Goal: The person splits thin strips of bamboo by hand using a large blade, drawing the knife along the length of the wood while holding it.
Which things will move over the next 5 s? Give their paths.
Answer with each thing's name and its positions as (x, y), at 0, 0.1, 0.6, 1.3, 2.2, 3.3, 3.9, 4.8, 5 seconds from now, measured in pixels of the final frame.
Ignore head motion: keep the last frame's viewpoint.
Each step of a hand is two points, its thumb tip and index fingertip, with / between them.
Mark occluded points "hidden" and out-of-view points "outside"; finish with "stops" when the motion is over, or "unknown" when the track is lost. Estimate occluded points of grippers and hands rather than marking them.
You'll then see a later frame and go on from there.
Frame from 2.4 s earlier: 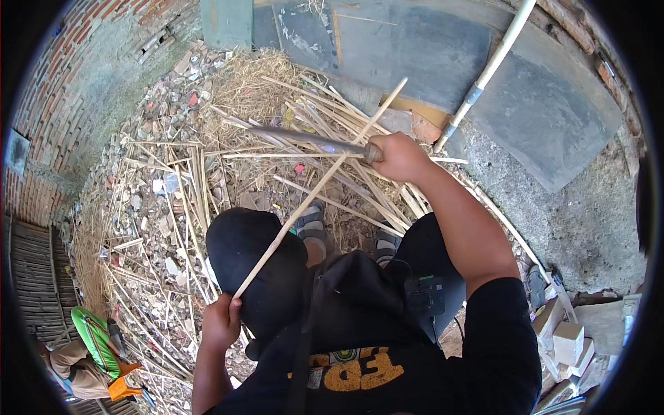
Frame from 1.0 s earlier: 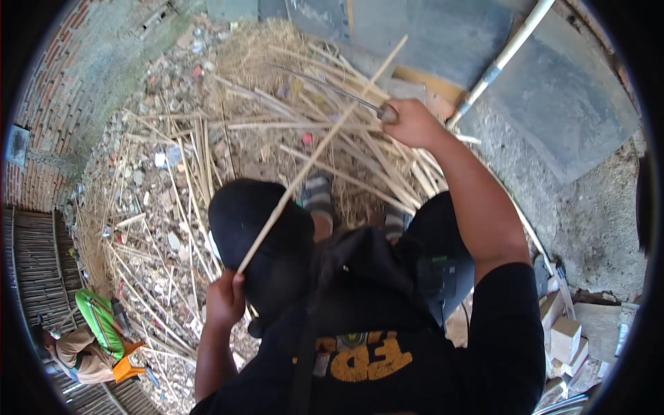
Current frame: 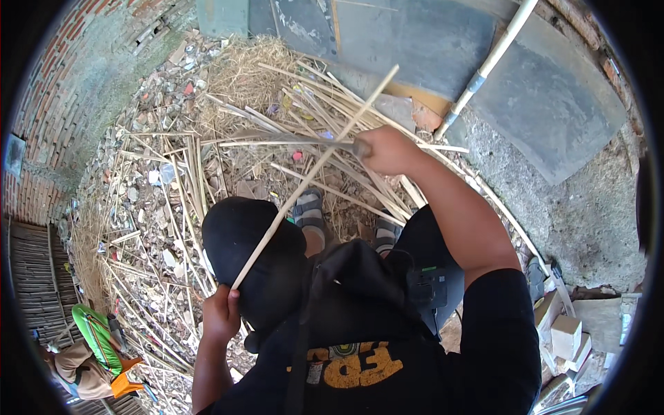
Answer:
machete with wooden handle: (311, 141) (322, 122) (297, 169) (306, 156) (331, 117) (332, 121) (311, 145) (309, 140) (342, 108)
thin bamboo strip: (313, 171) (316, 168) (306, 156) (308, 162) (315, 170) (312, 163) (323, 169) (317, 161) (314, 163)
right hand: (364, 157)/(362, 150) (368, 150)/(367, 141) (363, 164)/(359, 154) (370, 168)/(366, 155) (372, 148)/(372, 141) (378, 151)/(375, 142) (370, 156)/(369, 143) (370, 152)/(369, 140) (379, 135)/(374, 128)

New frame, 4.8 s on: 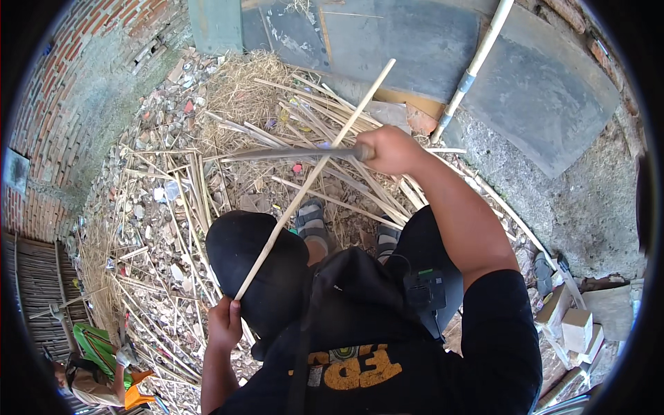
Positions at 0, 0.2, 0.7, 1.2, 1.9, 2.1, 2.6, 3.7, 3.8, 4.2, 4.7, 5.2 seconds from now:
machete with wooden handle: (306, 153) (336, 119) (305, 165) (300, 158) (299, 165) (305, 150) (330, 128) (335, 118) (326, 129) (332, 121) (295, 174) (359, 63)
thin bamboo strip: (315, 172) (312, 175) (304, 167) (302, 168) (307, 172) (308, 177) (310, 178) (313, 177) (313, 173) (312, 170) (311, 175) (318, 163)
right hand: (366, 161)/(365, 149) (373, 144)/(368, 136) (365, 164)/(357, 155) (364, 165)/(353, 160) (362, 168)/(358, 158) (362, 167)/(360, 158) (357, 155)/(361, 144) (366, 147)/(364, 140) (358, 154)/(358, 145) (363, 149)/(362, 141) (351, 171)/(348, 161) (379, 127)/(384, 119)

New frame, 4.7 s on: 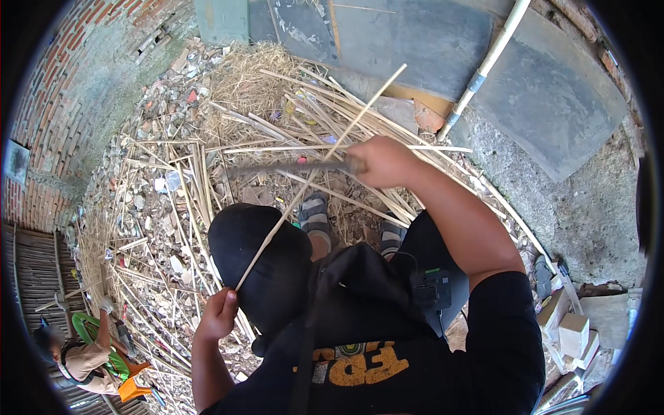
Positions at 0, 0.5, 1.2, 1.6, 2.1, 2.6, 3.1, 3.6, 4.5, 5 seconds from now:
machete with wooden handle: (303, 167) (373, 57) (314, 145) (308, 152) (307, 138) (298, 165) (305, 151) (348, 113) (351, 111) (306, 152)
thin bamboo strip: (319, 168) (326, 156) (302, 157) (304, 161) (305, 158) (308, 171) (315, 171) stops
right hand: (361, 166)/(357, 156) (391, 123)/(396, 115) (379, 160)/(374, 147) (374, 164)/(368, 152) (362, 163)/(362, 151) (361, 170)/(357, 160) (362, 165)/(359, 154) (376, 146)/(377, 135) (382, 142)/(382, 130) (368, 166)/(366, 150)

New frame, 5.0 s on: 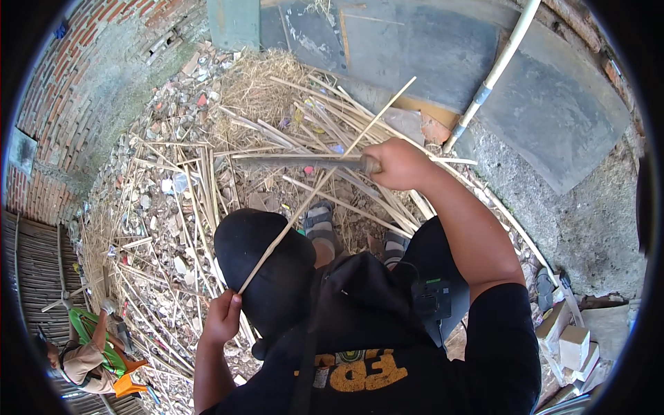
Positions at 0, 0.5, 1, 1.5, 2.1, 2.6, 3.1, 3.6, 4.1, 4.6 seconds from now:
machete with wooden handle: (313, 162) (317, 169) (325, 159) (329, 155) (313, 176) (343, 140) (344, 131) (333, 149) (330, 158) (336, 138)
right hand: (374, 178)/(372, 162) (379, 172)/(379, 165) (381, 177)/(384, 167) (381, 175)/(387, 166) (373, 184)/(373, 168) (385, 165)/(381, 155) (386, 163)/(387, 151) (383, 173)/(386, 159) (384, 176)/(386, 166) (377, 162)/(376, 150)

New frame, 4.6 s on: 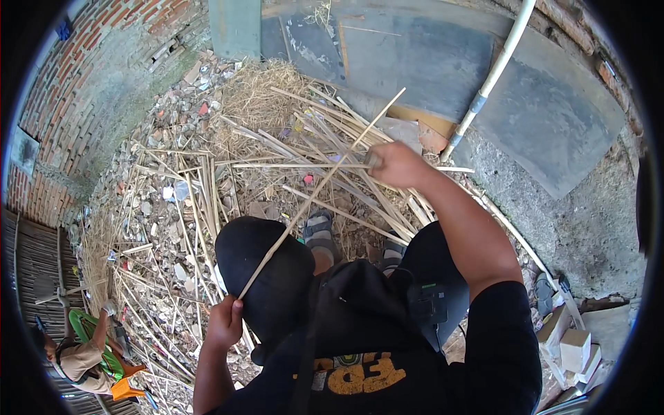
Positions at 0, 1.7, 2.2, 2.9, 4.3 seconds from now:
machete with wooden handle: (334, 147) (357, 134) (320, 169) (336, 141) (341, 143)

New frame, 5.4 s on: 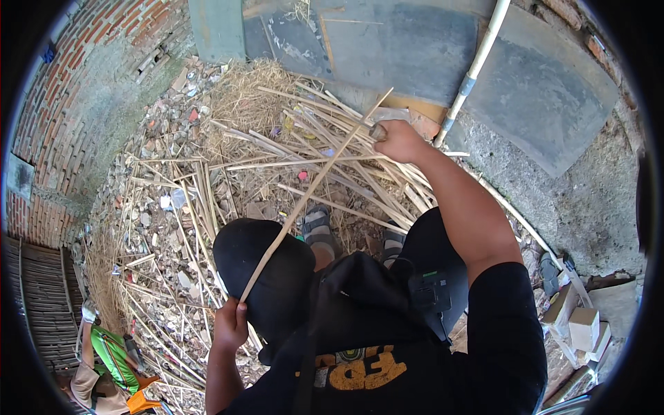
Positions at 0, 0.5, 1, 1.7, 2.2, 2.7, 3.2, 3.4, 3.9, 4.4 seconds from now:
machete with wooden handle: (348, 117) (335, 118) (307, 149) (340, 118) (315, 132) (387, 112) (390, 77) (417, 87) hidden hidden
thin bamboo strip: (313, 187) (312, 184) (312, 178) (311, 180) (304, 170) (288, 176) (210, 270) hidden hidden hidden
left hand: (243, 302)/(241, 311) (240, 303)/(240, 312) (238, 304)/(239, 317) (238, 302)/(237, 314) (237, 302)/(239, 317) (230, 309)/(236, 322) (237, 345)/(226, 343) (253, 355)/(247, 355) (242, 333)/(246, 336) (248, 334)/(252, 339)
right hand: (377, 145)/(376, 137) (378, 144)/(374, 136) (363, 162)/(357, 151) (366, 153)/(363, 143) (369, 153)/(364, 141) (396, 129)/(400, 118) (409, 121)/(415, 114) (435, 132)/(441, 124) (442, 239)/(448, 240) (455, 231)/(459, 232)

